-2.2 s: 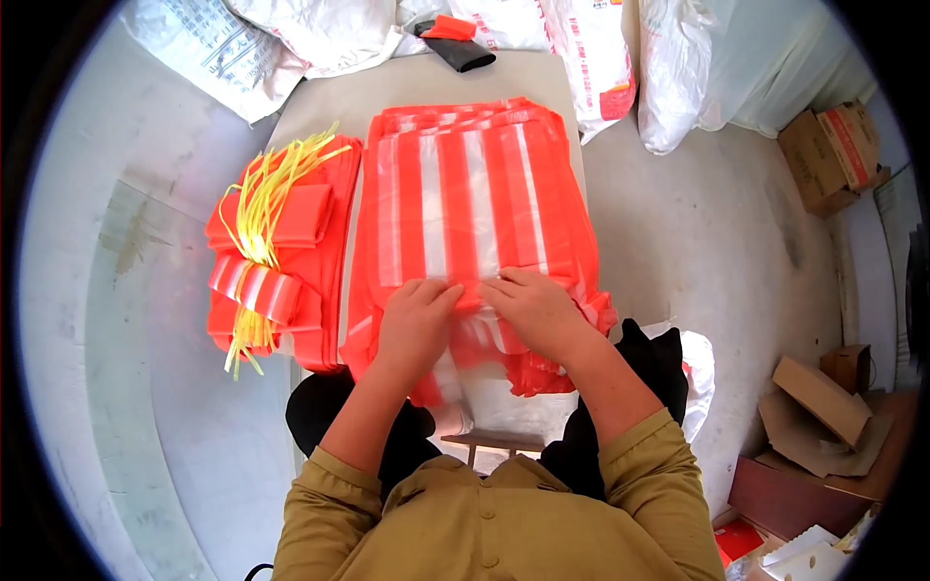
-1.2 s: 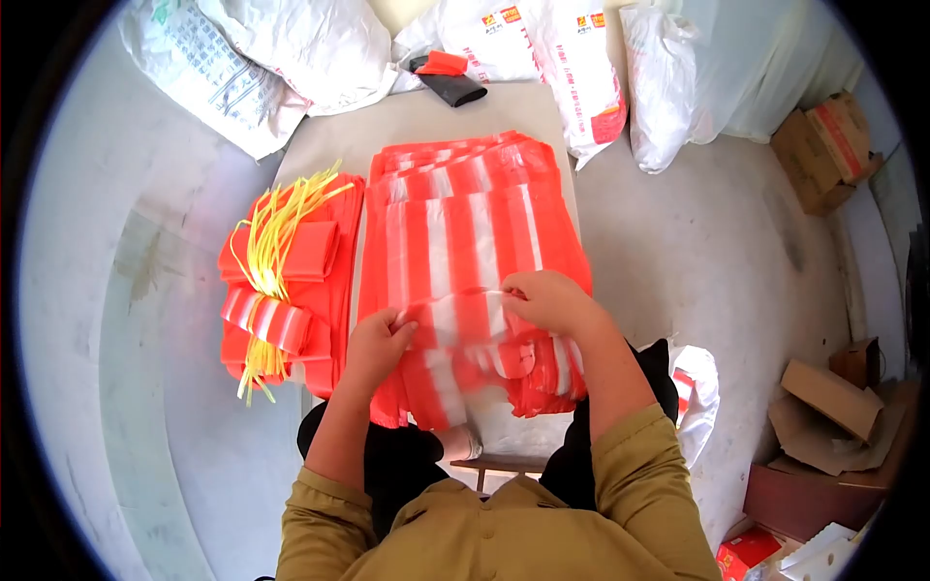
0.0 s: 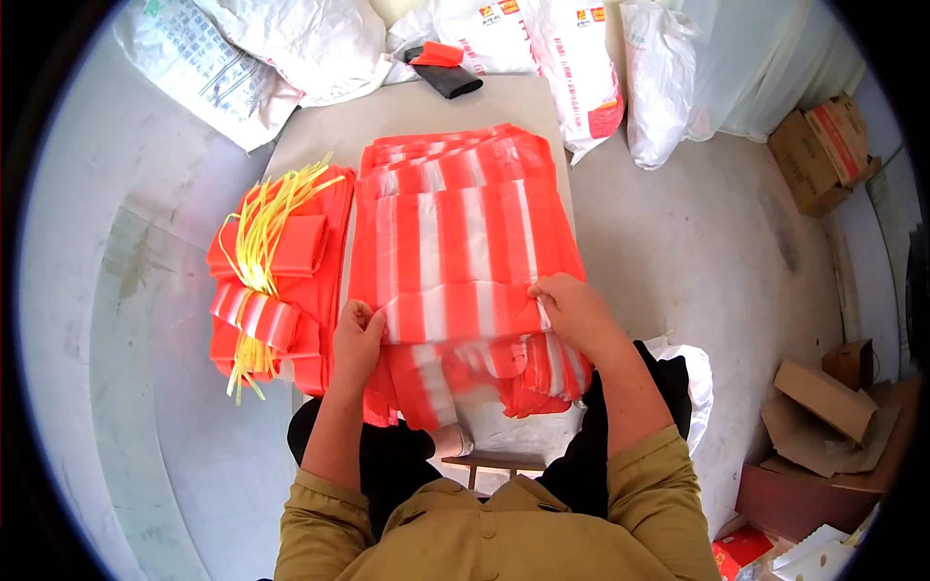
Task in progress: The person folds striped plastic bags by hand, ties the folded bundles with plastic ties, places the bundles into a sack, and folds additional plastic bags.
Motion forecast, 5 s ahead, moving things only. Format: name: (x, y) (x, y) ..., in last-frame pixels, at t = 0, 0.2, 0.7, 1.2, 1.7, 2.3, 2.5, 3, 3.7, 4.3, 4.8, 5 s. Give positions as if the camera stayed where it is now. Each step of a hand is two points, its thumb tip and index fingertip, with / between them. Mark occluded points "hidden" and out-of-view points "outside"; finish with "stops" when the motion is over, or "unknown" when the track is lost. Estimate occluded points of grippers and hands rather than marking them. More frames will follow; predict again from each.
red-and-white striped plastic bag bundle: (458, 264) (457, 263) (460, 264) (462, 273) (464, 287) (463, 281) (465, 277) (461, 281) (470, 304) (473, 302) (473, 295) (482, 286)
left hand: (380, 312)/(370, 318) (390, 333)/(378, 331) (374, 338)/(378, 309) (369, 334)/(370, 324) (377, 292)/(374, 293) (443, 329)/(436, 288) (456, 341)/(449, 284) (400, 336)/(408, 290) (383, 315)/(376, 306) (453, 333)/(453, 289) (417, 318)/(428, 294) (406, 328)/(412, 301)
right hand: (544, 296)/(536, 291) (536, 316)/(537, 298) (552, 318)/(538, 292) (565, 301)/(559, 290) (551, 266)/(556, 250) (508, 310)/(501, 277) (494, 328)/(486, 279) (528, 322)/(513, 270) (560, 273)/(558, 260) (487, 331)/(471, 290) (518, 296)/(507, 280) (572, 269)/(568, 252)

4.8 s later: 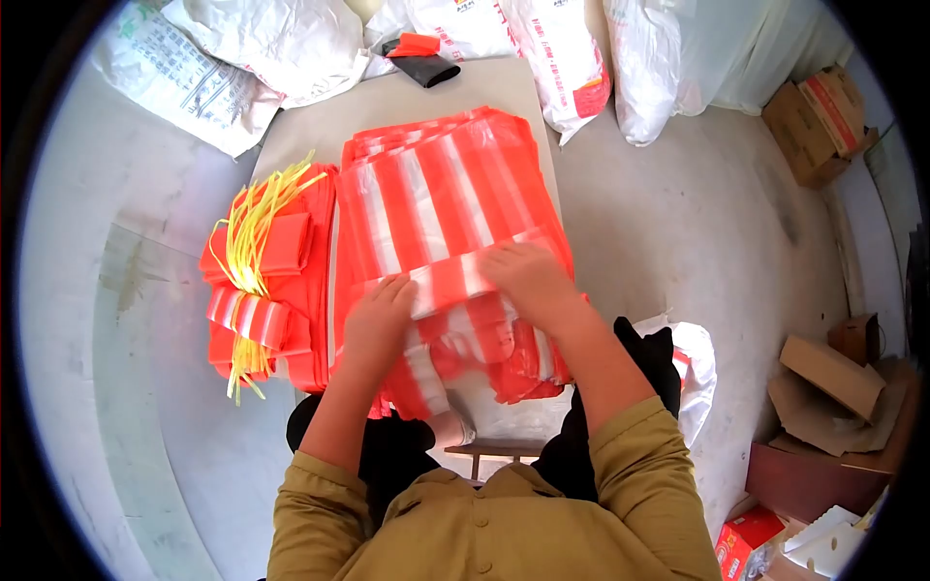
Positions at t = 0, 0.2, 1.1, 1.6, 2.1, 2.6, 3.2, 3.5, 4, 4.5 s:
red-and-white striped plastic bag bundle: (453, 280) (461, 271) (441, 269) (436, 263) (444, 274) (434, 273) (443, 284) (436, 290) (443, 290) (445, 289)
left hand: (400, 308)/(409, 283) (389, 318)/(393, 291) (453, 334)/(445, 304) (462, 351)/(446, 313) (468, 357)/(454, 319) (459, 356)/(448, 317) (463, 367)/(449, 320) (452, 374)/(421, 317) (320, 319)/(304, 297) (278, 291)/(262, 284)
right hand: (500, 279)/(487, 263) (553, 248)/(549, 231) (451, 309)/(457, 256) (439, 293)/(455, 237) (438, 220)/(419, 195) (433, 257)/(430, 222) (437, 299)/(481, 227) (431, 303)/(470, 233) stops

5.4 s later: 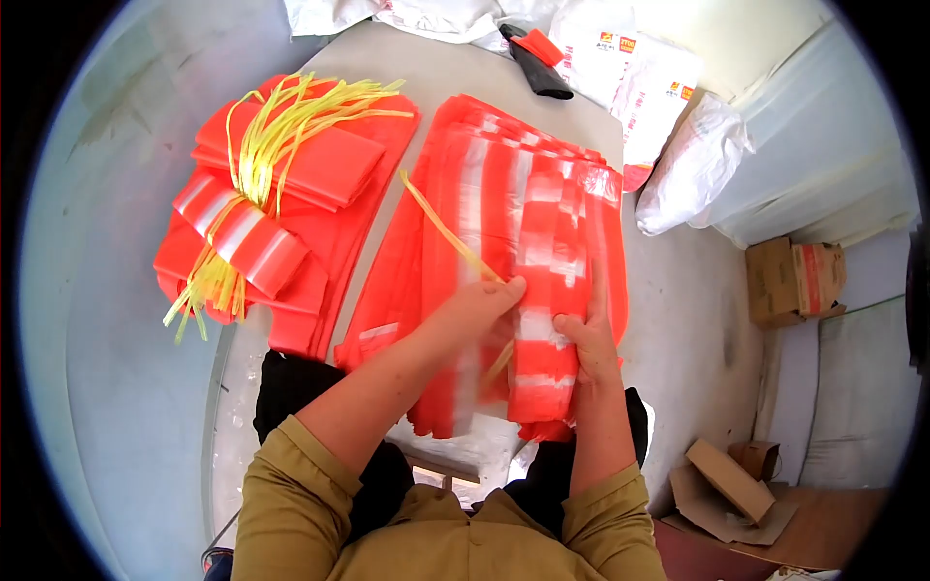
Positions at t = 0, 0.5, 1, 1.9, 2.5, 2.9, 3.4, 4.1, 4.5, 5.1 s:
red-and-white striped plastic bag bundle: (549, 308) (545, 302) (510, 286) (506, 288) (506, 288) (525, 293) (527, 294) (523, 295) (523, 296) (516, 295)
yellow plastic tie: (491, 276) (492, 259) (556, 314) (547, 282) (552, 284) (565, 273) (526, 274) (529, 293) (520, 288) (518, 290)
left hand: (523, 284)/(529, 302) (553, 336)/(556, 309) (520, 307)/(503, 287) (443, 245)/(449, 241) (468, 286)/(464, 279) (508, 292)/(508, 287) (519, 286)/(526, 279) (519, 296)/(521, 285) (496, 280)/(494, 274) (484, 282)/(472, 283)
right hand: (554, 318)/(589, 259) (595, 285)/(564, 263) (589, 320)/(587, 310) (610, 264)/(568, 253) (571, 274)/(569, 264) (564, 282)/(570, 262) (534, 294)/(535, 284) (536, 302)/(536, 295) (542, 295)/(541, 280) (551, 296)/(558, 299)

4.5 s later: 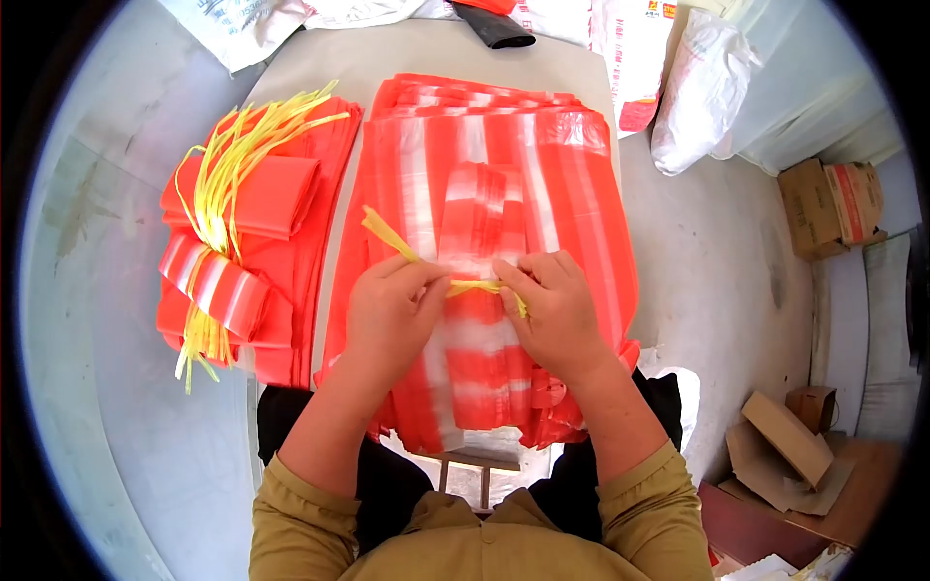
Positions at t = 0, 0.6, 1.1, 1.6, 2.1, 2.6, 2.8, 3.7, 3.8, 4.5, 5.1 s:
yellow plastic tie: (475, 286) (479, 287) (484, 287) (481, 288) (491, 290) (478, 295) (472, 293) (488, 287) (479, 287) (488, 296) (491, 297)
left hand: (443, 283)/(441, 276) (435, 286)/(421, 291) (448, 296)/(425, 298) (446, 285)/(423, 292) (467, 303)/(448, 305) (456, 289)/(440, 296) (467, 301)/(456, 304) (480, 304)/(479, 292) (479, 301)/(475, 296) (481, 308)/(474, 300) (475, 300)/(476, 295)
right hand: (507, 290)/(501, 272) (523, 286)/(532, 288) (528, 283)/(537, 288) (520, 285)/(535, 296) (511, 276)/(503, 284) (497, 288)/(503, 301) (488, 304)/(499, 305) (489, 305)/(488, 295) (489, 310)/(488, 298) (497, 297)/(486, 280) (493, 308)/(494, 278)

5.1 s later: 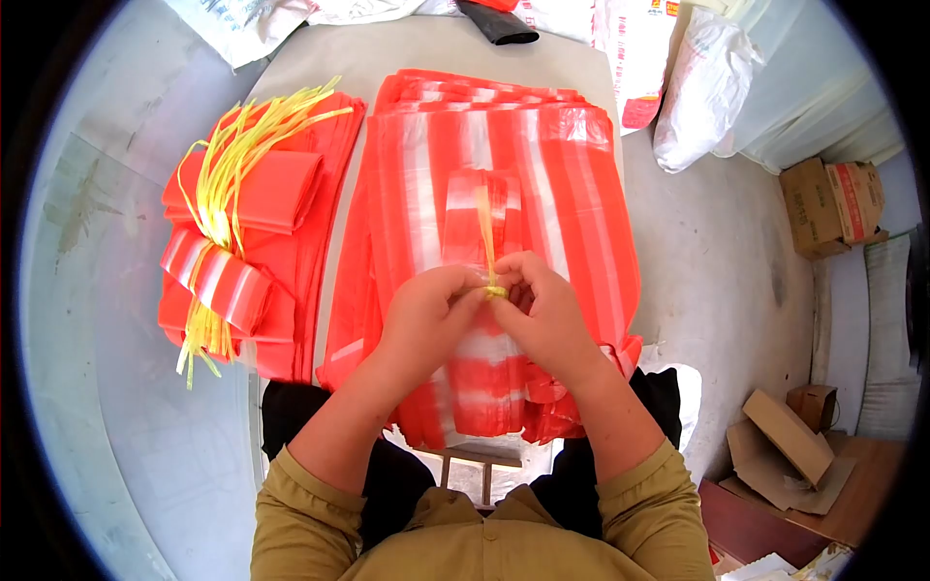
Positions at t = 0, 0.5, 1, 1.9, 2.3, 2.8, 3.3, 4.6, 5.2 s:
red-and-white striped plastic bag bundle: (485, 301) (485, 303) (484, 303) (547, 268) (537, 288) (531, 283) (533, 286) (708, 429) (649, 457)
yellow plastic tie: (494, 290) (490, 297) (490, 296) (536, 270) (509, 271) (498, 272) (535, 276) (717, 429) (655, 459)
left hand: (478, 294)/(479, 289) (464, 281)/(457, 280) (452, 309)/(441, 297) (516, 340)/(504, 296) (516, 351)/(508, 305) (519, 355)/(506, 302) (521, 357)/(506, 304) (488, 316)/(497, 258) (482, 304)/(494, 257)
right hand: (497, 302)/(498, 272) (519, 322)/(511, 287) (515, 313)/(521, 268) (578, 270)/(614, 215) (527, 290)/(522, 236) (506, 264)/(504, 217) (537, 193)/(553, 156) (718, 443)/(723, 423) (654, 469)/(667, 459)

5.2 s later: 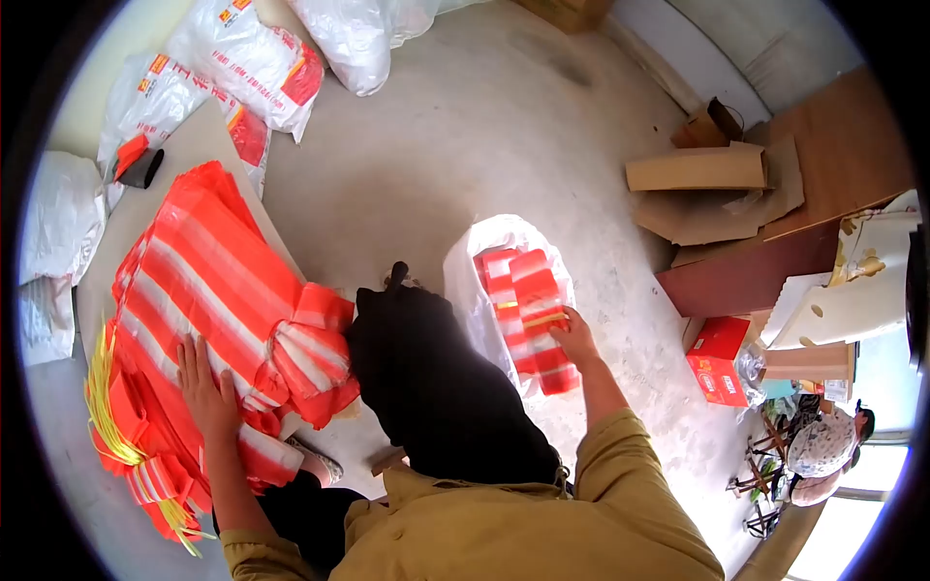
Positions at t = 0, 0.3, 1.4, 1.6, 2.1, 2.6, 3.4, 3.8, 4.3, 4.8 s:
red-and-white striped plastic bag bundle: (543, 320) (511, 312) (516, 309) (518, 309) (515, 305) (517, 305) (514, 313) (514, 313) hidden hidden
yellow plastic tie: (543, 318) (507, 311) (517, 305) (519, 303) (516, 302) (518, 303) (515, 301) hidden hidden hidden
left hand: (220, 369)/(199, 338) (219, 369)/(199, 337) (222, 366)/(199, 338) (222, 366)/(199, 338) (222, 366)/(199, 337) (222, 366)/(199, 337) (221, 365)/(200, 337) (222, 373)/(198, 340) (182, 381)/(152, 359) (186, 384)/(156, 359)
right hand: (549, 329)/(558, 307) (507, 322)/(516, 303) (482, 318)/(483, 321) (489, 315)/(488, 316) (491, 326)/(492, 312) (480, 312)/(479, 299) (504, 317)/(501, 313) (455, 246)/(451, 231) (210, 335)/(194, 321) (222, 293)/(208, 270)

